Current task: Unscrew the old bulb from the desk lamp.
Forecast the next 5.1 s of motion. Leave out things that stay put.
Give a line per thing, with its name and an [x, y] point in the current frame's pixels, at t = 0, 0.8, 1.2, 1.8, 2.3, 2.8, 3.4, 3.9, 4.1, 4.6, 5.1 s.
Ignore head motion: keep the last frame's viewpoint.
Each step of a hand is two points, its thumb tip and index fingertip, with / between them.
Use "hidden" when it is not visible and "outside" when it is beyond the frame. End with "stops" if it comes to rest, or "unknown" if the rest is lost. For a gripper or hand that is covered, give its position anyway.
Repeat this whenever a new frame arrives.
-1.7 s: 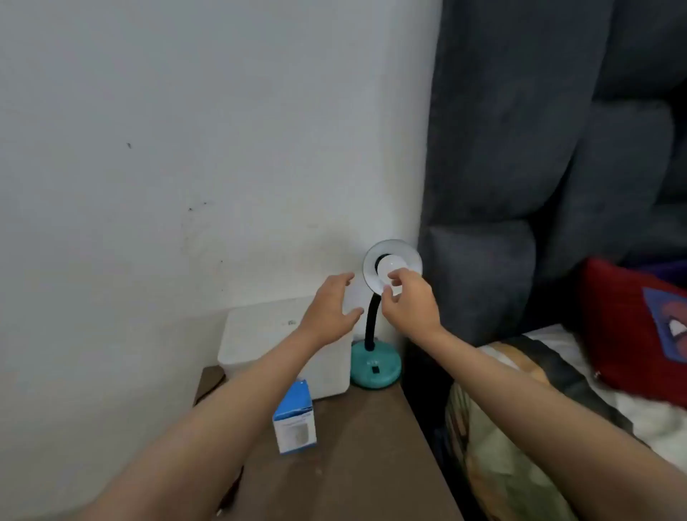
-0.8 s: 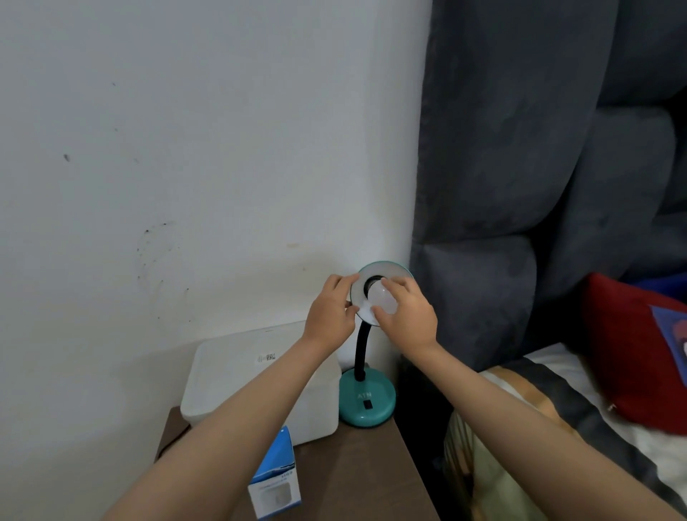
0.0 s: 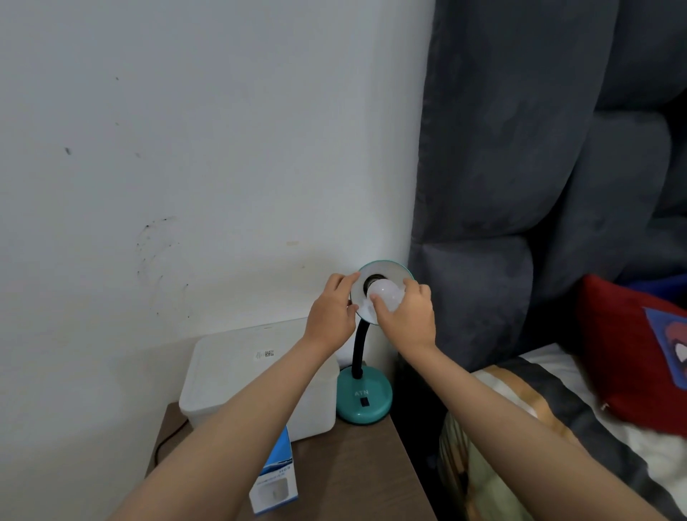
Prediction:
right hand: [375, 295]/[401, 283] [379, 313]/[383, 280] [374, 306]/[382, 277] [376, 302]/[389, 278] [380, 307]/[388, 284] [374, 303]/[397, 285] [374, 297]/[397, 287] [376, 298]/[403, 280] [377, 299]/[390, 279] [375, 305]/[386, 280] [375, 301]/[392, 283]

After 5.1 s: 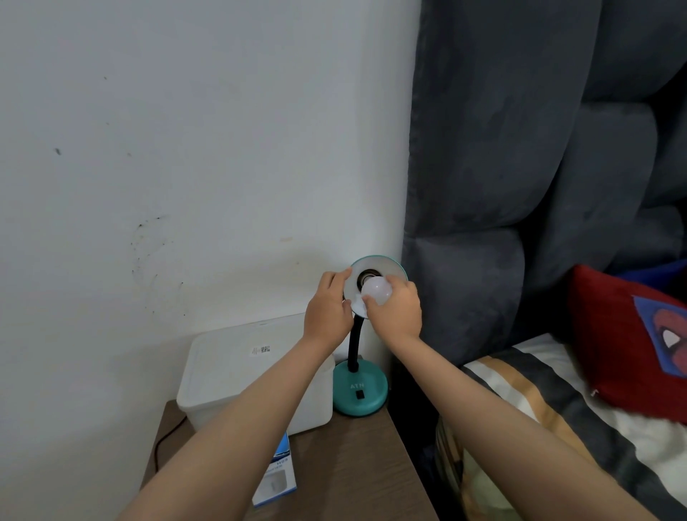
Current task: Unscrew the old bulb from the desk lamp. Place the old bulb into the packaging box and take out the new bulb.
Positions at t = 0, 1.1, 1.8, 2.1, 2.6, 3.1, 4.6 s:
white light bulb: [377, 291] [376, 288] [382, 290] [394, 288] [338, 440] [310, 470] hidden
blue and white bulb box: [276, 471] [276, 471] [276, 471] [276, 471] [276, 468] [267, 461] [261, 479]
left hand: [344, 301]/[349, 271] [343, 301]/[349, 270] [344, 301]/[349, 270] [350, 301]/[347, 270] [287, 434]/[281, 415] [270, 449]/[259, 430] [259, 474]/[245, 419]
right hand: [369, 295]/[385, 277] [367, 302]/[383, 269] [372, 292]/[387, 278] [381, 288]/[392, 269] [335, 419]/[350, 401] [310, 458]/[326, 445] [284, 451]/[279, 404]

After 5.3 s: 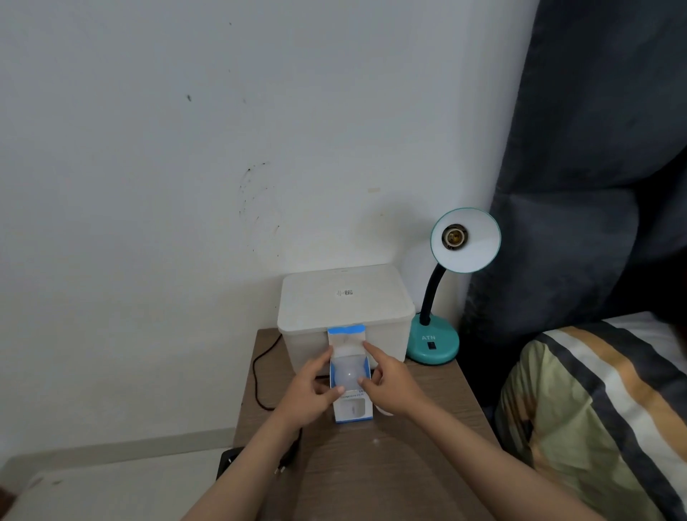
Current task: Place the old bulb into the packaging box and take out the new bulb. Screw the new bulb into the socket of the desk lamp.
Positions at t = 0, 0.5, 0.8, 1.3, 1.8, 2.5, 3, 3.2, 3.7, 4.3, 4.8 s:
white light bulb: [349, 372] [349, 375] [352, 375] [386, 355] [382, 362] [378, 381] [376, 381] [375, 382] [413, 346] [490, 250] [471, 244]
left hand: [346, 387]/[334, 346] [348, 400]/[333, 350] [348, 401]/[333, 351] [348, 397]/[331, 351] [348, 397]/[329, 356] [347, 399]/[340, 366] [347, 400]/[342, 370] [348, 400]/[340, 371] [356, 351]/[346, 325] [440, 254]/[437, 233] [434, 242]/[444, 223]
right hand: [358, 376]/[365, 337] [344, 381]/[355, 360] [342, 377]/[354, 353] [383, 319]/[378, 334] [353, 360]/[358, 357] [354, 384]/[359, 375] [357, 384]/[360, 375] [355, 388]/[360, 379] [402, 335]/[406, 316] [477, 268]/[498, 232] [461, 262]/[469, 229]

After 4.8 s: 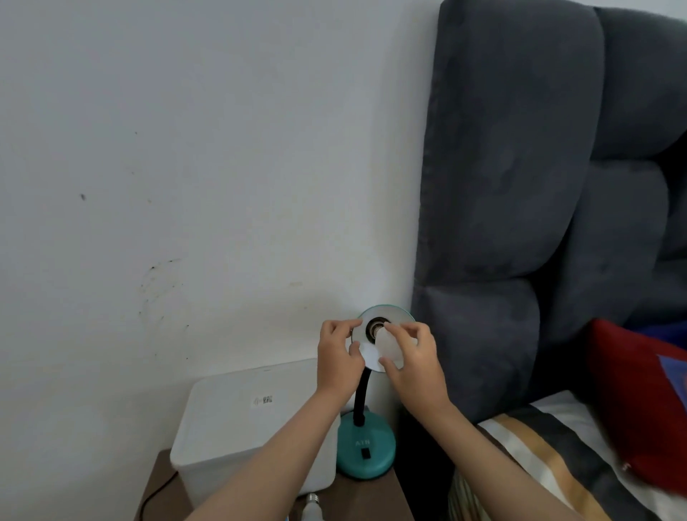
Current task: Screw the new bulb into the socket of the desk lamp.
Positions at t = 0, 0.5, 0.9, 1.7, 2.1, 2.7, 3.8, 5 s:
right hand: [383, 361]/[387, 326] [381, 354]/[389, 322] [388, 354]/[389, 321] [375, 366]/[377, 333] [374, 350]/[387, 322] [381, 363]/[379, 326] [377, 355]/[386, 324] [376, 355]/[391, 328]

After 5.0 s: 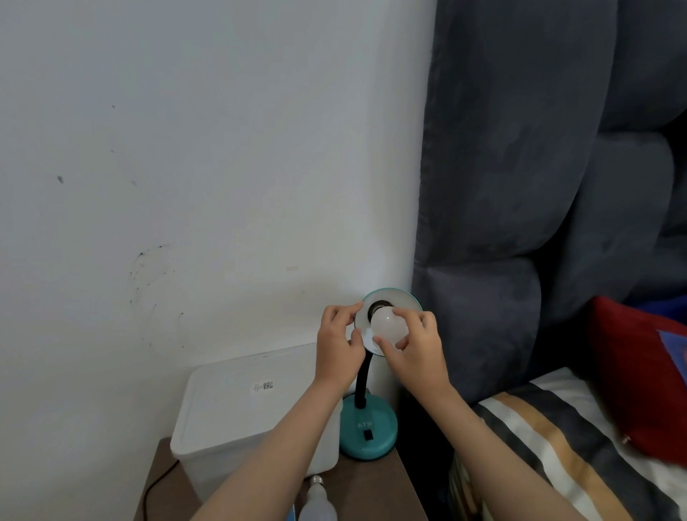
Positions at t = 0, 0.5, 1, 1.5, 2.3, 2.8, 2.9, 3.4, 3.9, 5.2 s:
right hand: [378, 338]/[392, 311] [373, 340]/[392, 314] [383, 343]/[378, 307] [374, 336]/[390, 312] [376, 335]/[402, 320] [378, 330]/[397, 312] [378, 342]/[388, 314] [376, 336]/[395, 313] [377, 328]/[399, 316] [381, 342]/[385, 323]

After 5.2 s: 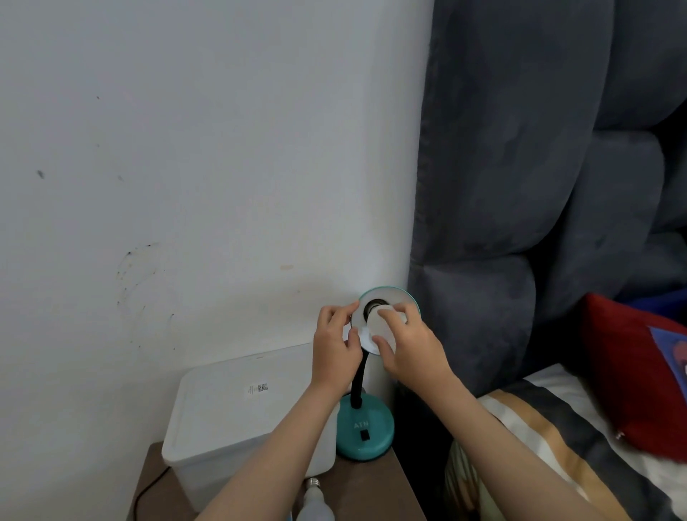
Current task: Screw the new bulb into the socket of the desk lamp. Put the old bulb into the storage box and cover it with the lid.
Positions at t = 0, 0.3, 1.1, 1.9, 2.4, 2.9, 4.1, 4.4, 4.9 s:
left hand: [352, 328]/[360, 302] [354, 327]/[361, 301] [352, 326]/[360, 300] [353, 324]/[360, 299] [352, 326]/[361, 300] [349, 325]/[358, 300] [300, 367]/[292, 339] [240, 423]/[188, 396] [236, 436]/[194, 414]
right hand: [378, 342]/[383, 322] [377, 341]/[392, 325] [377, 347]/[383, 315] [379, 349]/[393, 321] [374, 331]/[383, 303] [373, 340]/[382, 299] [339, 407]/[332, 381] [305, 421]/[325, 375] [279, 415]/[309, 391]

